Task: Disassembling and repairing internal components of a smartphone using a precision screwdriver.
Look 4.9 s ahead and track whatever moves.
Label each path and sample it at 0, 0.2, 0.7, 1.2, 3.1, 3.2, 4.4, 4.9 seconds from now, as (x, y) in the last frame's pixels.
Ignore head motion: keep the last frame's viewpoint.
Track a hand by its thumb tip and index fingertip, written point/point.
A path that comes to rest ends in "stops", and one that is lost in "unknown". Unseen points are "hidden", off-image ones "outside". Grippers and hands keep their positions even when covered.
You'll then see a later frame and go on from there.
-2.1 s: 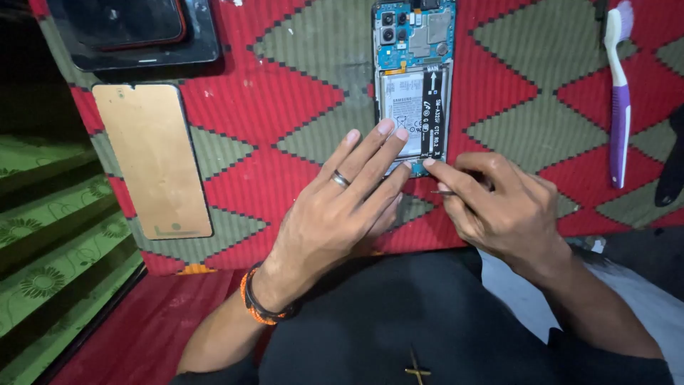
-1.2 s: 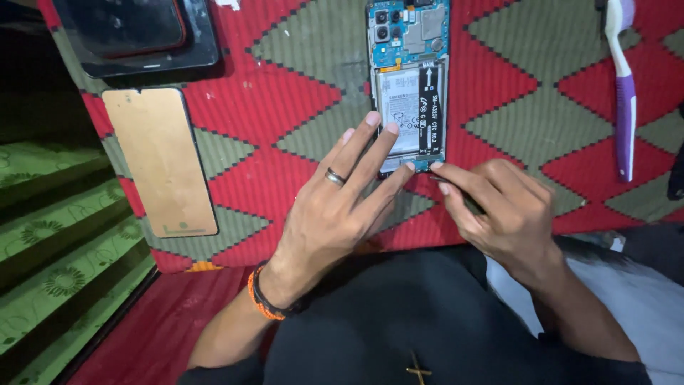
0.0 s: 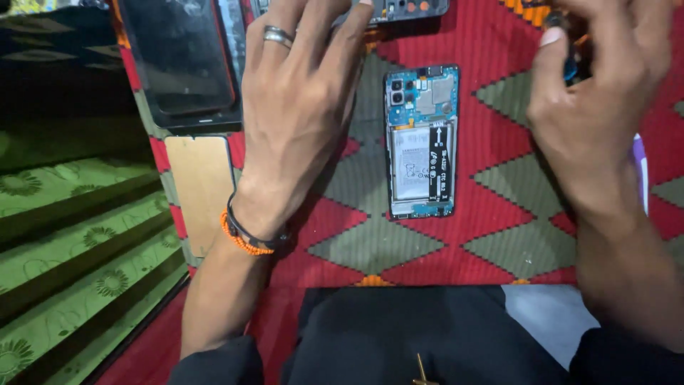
blue-handled screwdriver: (566, 56) (554, 43) (550, 35) (543, 37) outside outside outside outside
black phone midframe: (395, 9) outside outside (183, 1) (157, 32) stops
left hand: (367, 45)/outside (352, 37)/outside (356, 31)/outside (188, 30)/(176, 10) (326, 33)/outside (325, 34)/outside (288, 49)/outside (350, 92)/(347, 53)
right hand: (563, 30)/outside (544, 40)/(539, 4) (539, 42)/(534, 7) (531, 40)/(525, 9) outside outside unknown

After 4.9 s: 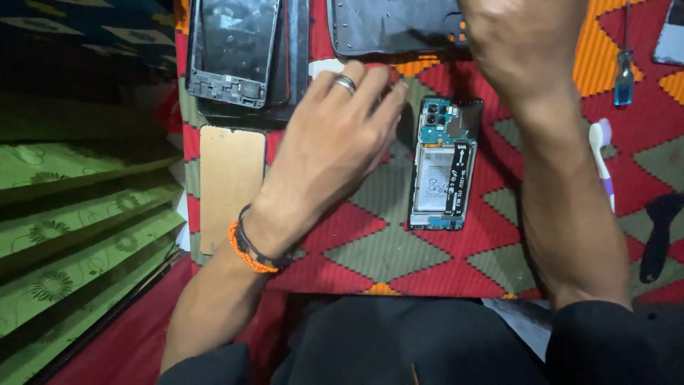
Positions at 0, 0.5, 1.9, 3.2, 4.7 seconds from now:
yellow-handled screwdriver: hidden hidden (572, 158) (630, 118) hidden
left hand: (388, 116)/(395, 82) (397, 118)/(395, 108) (451, 165)/(459, 153) (411, 156)/(433, 126) (520, 62)/(535, 50)

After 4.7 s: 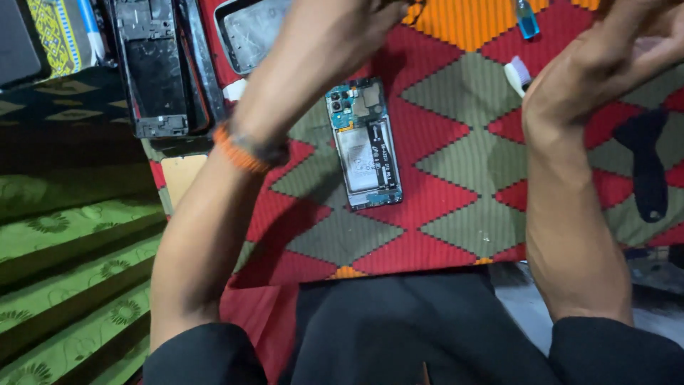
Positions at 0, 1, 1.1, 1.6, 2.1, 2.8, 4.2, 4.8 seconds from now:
yellow-handled screwdriver: hidden outside outside (523, 3) (523, 6) (518, 11) (506, 16) (496, 17)
small black camera bracket: (413, 11) (341, 107) (341, 109) (339, 103) (343, 104) (336, 109) (333, 106) (333, 114)
left hand: (376, 28)/(383, 14) (331, 124)/(332, 89) (331, 124)/(329, 92) (337, 119)/(327, 82) (337, 115)/(331, 87) (326, 114)/(324, 100) (312, 96)/(330, 93) (326, 103)/(341, 100)
right hand: (643, 23)/outside (582, 26)/outside (581, 27)/outside (571, 24)/outside (567, 26)/outside (560, 31)/(527, 8) (546, 22)/(517, 12) (539, 27)/(509, 19)

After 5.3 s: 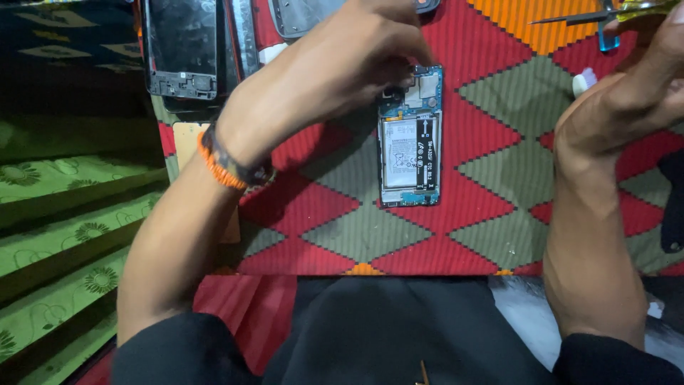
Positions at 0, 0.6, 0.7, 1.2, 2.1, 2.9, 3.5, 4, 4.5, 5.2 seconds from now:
yellow-handled screwdriver: (625, 13) (616, 9) (616, 10) (622, 8) (483, 22) (462, 65) (458, 71) (422, 63) (414, 76) (426, 72)
small black camera bracket: (393, 92) (389, 87) (390, 87) (391, 85) (406, 85) (406, 85) (406, 85) (406, 85) (406, 85) hidden
left hand: (397, 81)/(408, 63) (385, 99)/(385, 69) (387, 99)/(389, 65) (388, 95)/(391, 66) (396, 132)/(391, 81) (393, 129)/(395, 78) (396, 126)/(395, 79) (395, 132)/(397, 83) (368, 100)/(368, 73) (396, 103)/(421, 68)
right hand: outside/(635, 15) (677, 31)/(630, 15) (678, 32)/(628, 20) outside/(638, 16) (512, 20)/outside (477, 62)/(502, 32) (455, 71)/(490, 37) (427, 85)/(446, 50) (419, 80)/(433, 59) (410, 89)/(421, 56)

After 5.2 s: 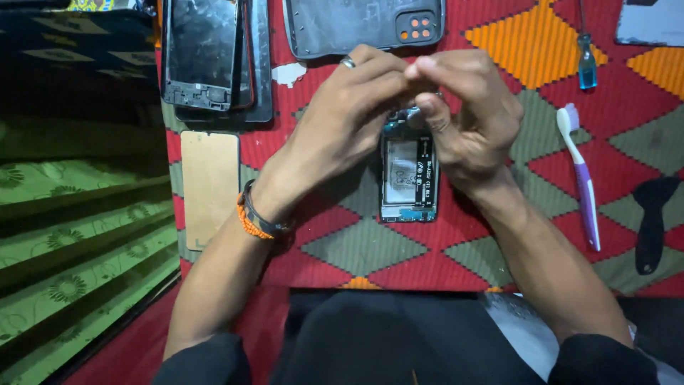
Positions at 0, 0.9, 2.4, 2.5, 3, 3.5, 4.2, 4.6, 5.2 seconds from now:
left hand: (396, 112)/(421, 82) (412, 104)/(415, 87) (414, 102)/(420, 84) (413, 103)/(420, 85) (410, 110)/(422, 86) (413, 107)/(414, 94) (405, 109)/(422, 86) (407, 111)/(420, 90) (411, 111)/(414, 93)
right hand: (411, 99)/(422, 72) (413, 102)/(451, 77) (417, 99)/(451, 72) (418, 101)/(440, 74) (413, 102)/(429, 80) (412, 101)/(430, 82) (399, 108)/(431, 83) (401, 111)/(435, 87) (421, 118)/(426, 79)

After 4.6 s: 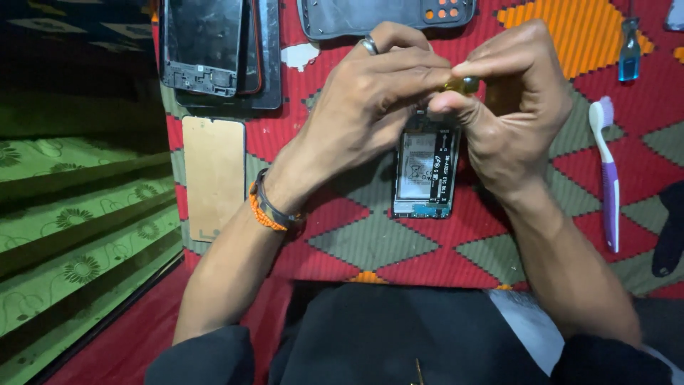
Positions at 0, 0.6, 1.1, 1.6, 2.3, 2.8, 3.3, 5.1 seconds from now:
yellow-handled screwdriver: (460, 84) (465, 82) (465, 86) (458, 75) (457, 54) (456, 58) (470, 74) (594, 71)
left hand: (437, 100)/(454, 76) (442, 99)/(447, 80) (433, 105)/(457, 78) (430, 97)/(450, 79) (445, 81)/(446, 54) (432, 82)/(443, 56) (438, 96)/(454, 72) outside
right hand: (430, 99)/(469, 73) (454, 107)/(459, 64) (436, 94)/(459, 75) (428, 88)/(455, 65) (430, 72)/(446, 43) (434, 79)/(438, 48) (433, 79)/(448, 57) (655, 49)/(637, 32)

